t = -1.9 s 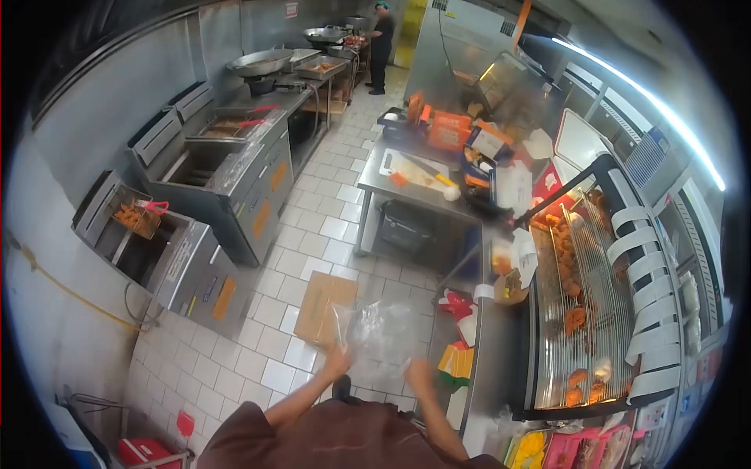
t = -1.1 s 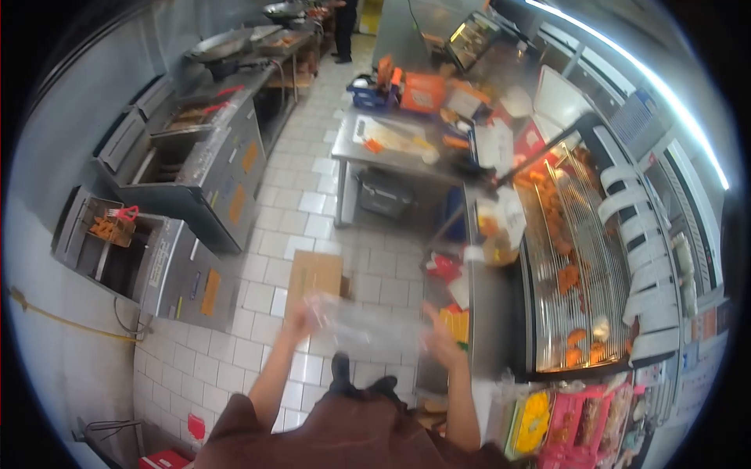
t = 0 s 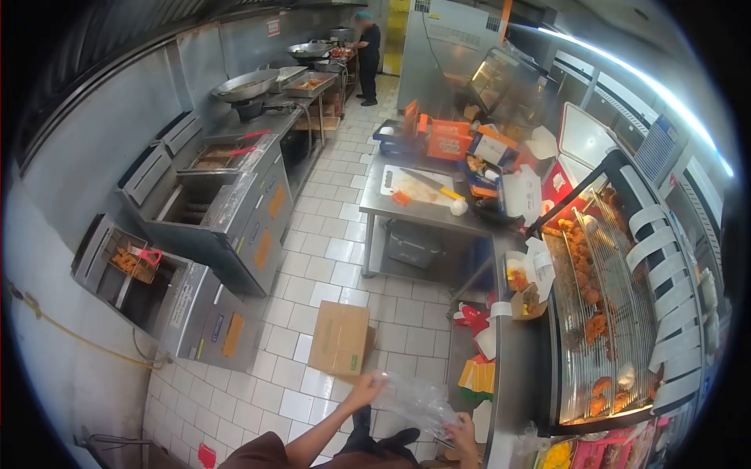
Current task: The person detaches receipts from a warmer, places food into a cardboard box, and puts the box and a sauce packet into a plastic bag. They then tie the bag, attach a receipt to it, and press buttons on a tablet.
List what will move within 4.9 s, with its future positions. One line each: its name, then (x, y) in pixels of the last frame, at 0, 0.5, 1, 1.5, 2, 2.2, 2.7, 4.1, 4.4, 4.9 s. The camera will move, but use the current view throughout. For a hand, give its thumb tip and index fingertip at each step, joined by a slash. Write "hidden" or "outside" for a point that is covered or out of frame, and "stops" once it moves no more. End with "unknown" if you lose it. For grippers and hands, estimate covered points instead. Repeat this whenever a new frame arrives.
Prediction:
clear plastic bag: (413, 402) (452, 457) outside outside outside outside outside outside outside outside
left hand: (388, 381)/(383, 377) outside outside outside outside outside outside outside outside outside
right hand: (445, 425)/(452, 415) (503, 454)/(509, 452) outside outside outside outside unknown

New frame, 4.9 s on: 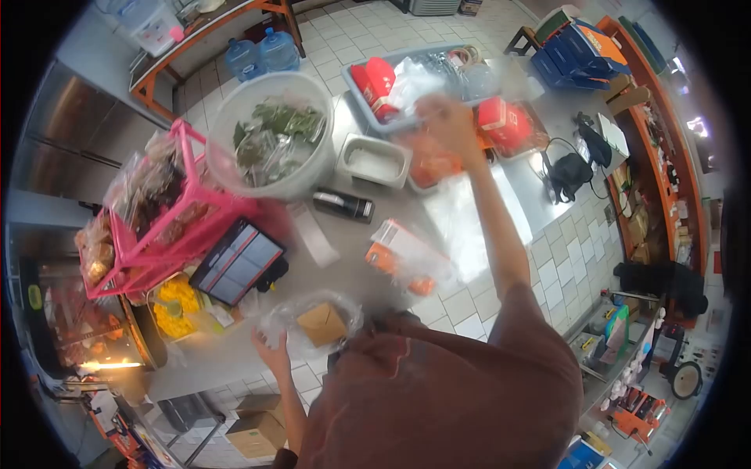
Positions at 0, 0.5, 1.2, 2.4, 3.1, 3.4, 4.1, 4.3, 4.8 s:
clear plastic bag: (307, 322) (308, 328) (310, 311) (312, 342) (312, 334) (334, 327) (335, 307) (336, 302) (360, 338)
left hand: (280, 330)/(260, 326) (290, 345)/(270, 341) (269, 298)/(265, 300) (253, 400)/(265, 405) (327, 363)/(304, 334) (340, 345)/(325, 321) (333, 324)/(322, 307) (340, 327)/(330, 310) (343, 347)/(345, 332)
right hand: (419, 110)/(419, 108) (447, 95)/(453, 93) (303, 276)/(296, 277) (333, 328)/(344, 333) (275, 398)/(254, 356) (307, 408)/(284, 382) (280, 397)/(276, 388) (255, 371)/(254, 361) (308, 323)/(301, 310)

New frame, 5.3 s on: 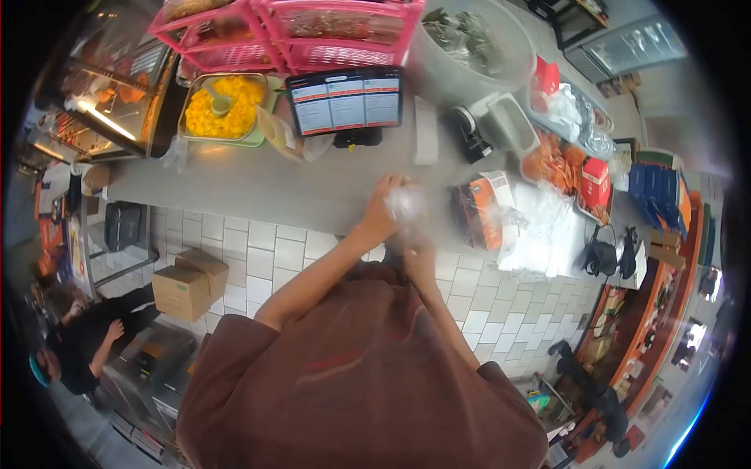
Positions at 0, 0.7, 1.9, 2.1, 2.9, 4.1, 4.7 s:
clear plastic bag: (407, 211) (393, 219) (408, 238) (413, 229) (375, 201) (379, 195) (393, 191)
small closed brown food box: hidden hidden hidden hidden (394, 235) (405, 222) (399, 219)
left hand: (417, 198)/(421, 179) (402, 225)/(401, 210) (397, 220)/(401, 213) (393, 216)/(398, 207) (398, 208)/(398, 208) (398, 206)/(395, 209) (401, 214)/(394, 203)
right hand: (406, 234)/(411, 236) (509, 121)/(512, 122) (415, 213)/(412, 211) (422, 213)/(417, 208) (408, 205)/(404, 208) (407, 204)/(409, 203) (421, 199)/(423, 185)

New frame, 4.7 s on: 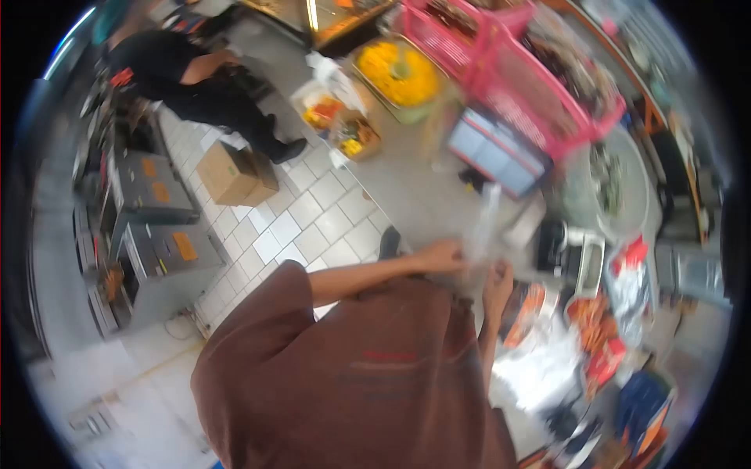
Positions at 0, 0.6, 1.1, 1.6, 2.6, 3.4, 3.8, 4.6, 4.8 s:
clear plastic bag: (481, 244) (455, 212) stops
small closed brown food box: (471, 256) (477, 237) stops
long white order receipt: (524, 223) (524, 223) (517, 227) (536, 255) (450, 302) (453, 258) (467, 251) (476, 251) (476, 251)
left hand: (469, 265)/(468, 254) (557, 248)/(561, 242) (535, 206)/(525, 199) (540, 235)/(544, 236) (453, 315)/(458, 304) (450, 251)/(443, 245) (442, 256)/(437, 256) (452, 268)/(449, 262) (451, 267)/(448, 262)
right hand: (489, 267)/(498, 259) (564, 297)/(569, 285) (554, 261)/(556, 258) (551, 278)/(550, 283) (470, 315)/(474, 320) (479, 281)/(481, 279) (504, 252)/(506, 248) (567, 272)/(563, 271) (551, 279)/(554, 282)

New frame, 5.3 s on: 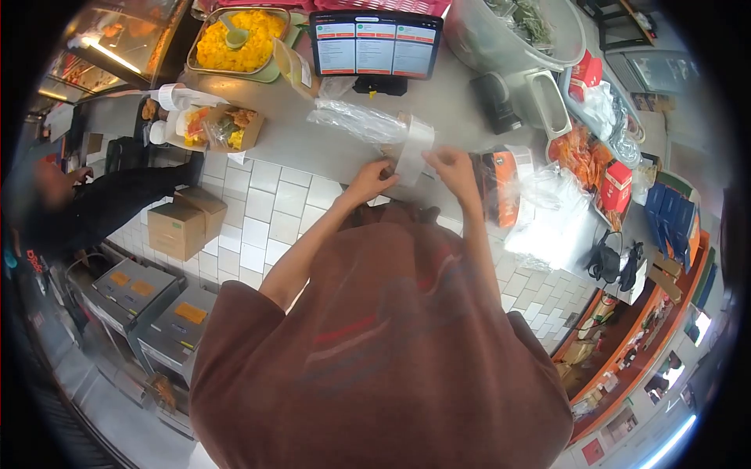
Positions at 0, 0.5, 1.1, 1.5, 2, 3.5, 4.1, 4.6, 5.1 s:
clear plastic bag: (366, 125) (393, 117) (383, 118) (424, 107) (394, 93) (437, 91) (420, 95) (430, 93) (438, 84)
small closed brown food box: (401, 138) (375, 146) (362, 148) (407, 131) (385, 119) (455, 115) (437, 120) (436, 120) (474, 104)
long white order receipt: (414, 151) (410, 159) (414, 140) (444, 136) (394, 144) (458, 128) (442, 137) (442, 133) (462, 129)
open brown box of food: (235, 129) (235, 129) (235, 129) (235, 129) (253, 119) (251, 92) stops
left hand: (398, 177)/(394, 172) (393, 173)/(391, 169) (243, 169)/(240, 164) (239, 160)/(236, 152) (242, 161)/(245, 145) (230, 224)/(228, 224) (230, 216)/(228, 218) (244, 220)/(242, 222) (255, 219)/(255, 219)
right hand: (423, 158)/(429, 165) (443, 156)/(449, 167) (384, 157)/(388, 137) (418, 147)/(425, 129) (263, 116)/(271, 112) (409, 129)/(451, 119) (407, 134)/(437, 122) (409, 131)/(439, 120) (472, 111)/(485, 119)

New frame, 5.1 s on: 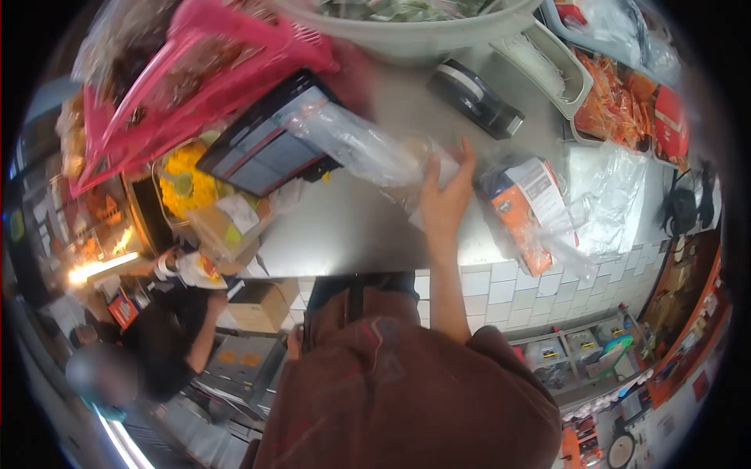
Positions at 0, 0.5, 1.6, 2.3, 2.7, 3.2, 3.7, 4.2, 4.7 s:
clear plastic bag: (370, 150) (389, 152) (400, 139) (449, 120) stops
small closed brown food box: (419, 174) (406, 164) (377, 187) (405, 180) stops
long white order receipt: (437, 182) (414, 178) (426, 206) stops
open brown box of food: (225, 232) (225, 232) (225, 232) (225, 232) (225, 232) (225, 232) (225, 232) (231, 245) (256, 270)
white paper receipt: hidden hidden (253, 270) (253, 270) (253, 270) (253, 270) (253, 270) (250, 266) (247, 255)
left hand: (301, 318)/(302, 315) (291, 333)/(292, 331) (312, 297)/(312, 293) (233, 298)/(236, 292) (221, 296)/(225, 291) (219, 301)/(223, 295) (279, 300)/(281, 295) (262, 279)/(252, 270) (263, 270)/(243, 260)
right hand: (437, 152)/(465, 140) (406, 177)/(434, 165) (342, 185)/(344, 172) (303, 135)/(300, 101) (326, 128)/(337, 71) (323, 113)/(329, 93) (328, 126)/(340, 106) (237, 245)/(247, 206) (269, 257)/(275, 240)

